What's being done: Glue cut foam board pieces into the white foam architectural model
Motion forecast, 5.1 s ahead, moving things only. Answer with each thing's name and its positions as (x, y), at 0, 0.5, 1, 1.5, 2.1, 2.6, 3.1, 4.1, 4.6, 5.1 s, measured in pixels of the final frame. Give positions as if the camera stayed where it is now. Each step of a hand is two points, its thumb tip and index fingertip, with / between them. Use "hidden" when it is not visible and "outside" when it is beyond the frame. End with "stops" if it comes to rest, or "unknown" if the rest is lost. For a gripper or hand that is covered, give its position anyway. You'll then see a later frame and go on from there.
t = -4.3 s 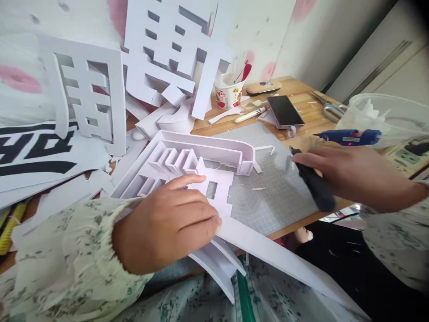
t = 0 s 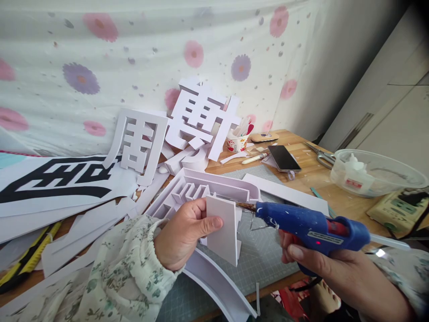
small rectangular white foam piece: (221, 230) (223, 230) (220, 224) (218, 219) (218, 217) (215, 213) (211, 207) (220, 200) (221, 203) (213, 196)
blue hot glue gun: (314, 233) (312, 237) (310, 242) (311, 246) (311, 245) (311, 247) (307, 256) (382, 208) (335, 242) (370, 188)
left hand: (229, 218)/(228, 210) (226, 216)/(227, 209) (223, 210)/(221, 209) (220, 205)/(219, 206) (221, 205)/(219, 205) (218, 201)/(215, 204) (214, 196)/(208, 201) (218, 198)/(210, 203) (216, 198)/(216, 200) (214, 192)/(210, 192)
right hand: (287, 246)/(288, 255) (286, 251)/(288, 259) (285, 256)/(289, 268) (286, 263)/(288, 270) (288, 264)/(284, 263) (286, 265)/(284, 267) (289, 271)/(276, 241) (347, 224)/(337, 215) (313, 263)/(302, 228) (341, 198)/(339, 194)

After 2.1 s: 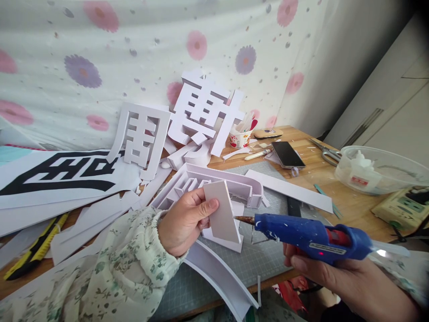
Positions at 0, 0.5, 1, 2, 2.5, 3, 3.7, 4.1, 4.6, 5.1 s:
small rectangular white foam piece: (221, 211) (218, 206) (214, 201) (223, 194) (224, 197) (216, 191) (225, 189) (237, 216) (228, 233) (227, 238)
blue hot glue gun: (315, 240) (314, 242) (310, 251) (393, 204) (341, 237) (380, 184) (350, 187) stops
left hand: (224, 199)/(221, 200) (222, 195)/(217, 198) (217, 190)/(211, 195) (221, 192)/(213, 197) (219, 192)/(219, 195) (217, 186)/(213, 186) (218, 193)/(212, 195) (222, 208)/(225, 211) (222, 222)/(223, 230) (215, 227)/(215, 235)
right hand: (290, 258)/(287, 257) (288, 259)/(287, 261) (291, 265)/(278, 236) (352, 220)/(342, 212) (317, 258)/(307, 223) (346, 194)/(344, 190) (360, 195)/(371, 204) (294, 235)/(283, 210) (251, 236)/(252, 243) (247, 241)/(247, 248)

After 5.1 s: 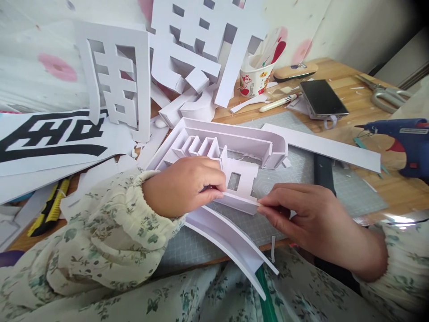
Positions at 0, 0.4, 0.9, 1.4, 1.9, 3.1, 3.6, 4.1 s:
blue hot glue gun: (409, 140) (409, 140) (409, 140) (409, 140) (409, 140) (409, 140) outside hidden
left hand: (222, 191)/(222, 200) (222, 191)/(220, 200) (221, 191)/(220, 200) (221, 191)/(220, 200) (221, 192)/(219, 201) (253, 268)/(261, 218) outside/(262, 218) (289, 307)/(261, 219)
right hand: (263, 206)/(263, 214) (262, 207)/(263, 215) (262, 206)/(263, 215) (262, 209)/(262, 215) (260, 210)/(264, 219) outside (428, 134)/(427, 158) unknown

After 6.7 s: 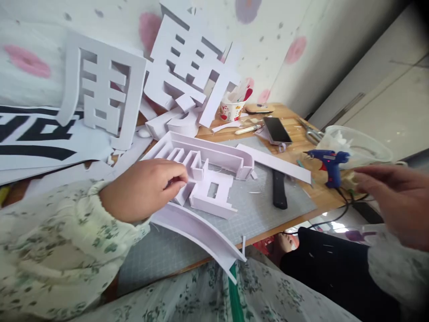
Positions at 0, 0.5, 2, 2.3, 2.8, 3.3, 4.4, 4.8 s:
left hand: (184, 180)/(184, 187) (187, 192)/(187, 199) (188, 194)/(186, 204) stops
right hand: (287, 186)/(290, 178) (232, 214)/(233, 215) (231, 211)/(234, 221) (231, 211)/(234, 220) (232, 212)/(240, 223) (232, 212)/(240, 226) (231, 217)/(236, 229) (230, 218)/(235, 227)

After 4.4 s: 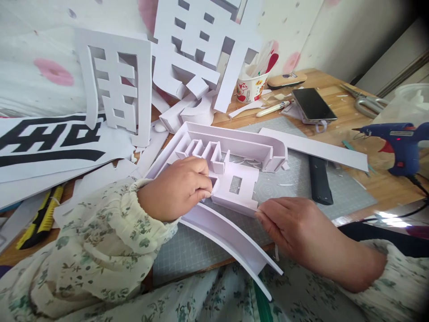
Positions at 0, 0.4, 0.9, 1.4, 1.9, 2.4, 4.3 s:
white foam character-shaped model: (218, 165) (218, 165) (218, 165) (215, 163) (230, 160) (242, 164) (238, 158)
small rectangular white foam piece: (235, 206) (235, 205) (236, 205) (231, 205) hidden hidden (215, 199)
left hand: (211, 188)/(205, 202) (209, 188)/(205, 201) (198, 178)/(203, 187) (198, 189)/(192, 168) (195, 180)/(199, 162) (198, 164)/(214, 157) (213, 162)/(221, 161)
right hand: (260, 215)/(267, 228) (259, 216)/(265, 225) (287, 199)/(279, 203) (289, 162)/(273, 156) (311, 177)/(307, 180) (307, 221)/(315, 233) unknown

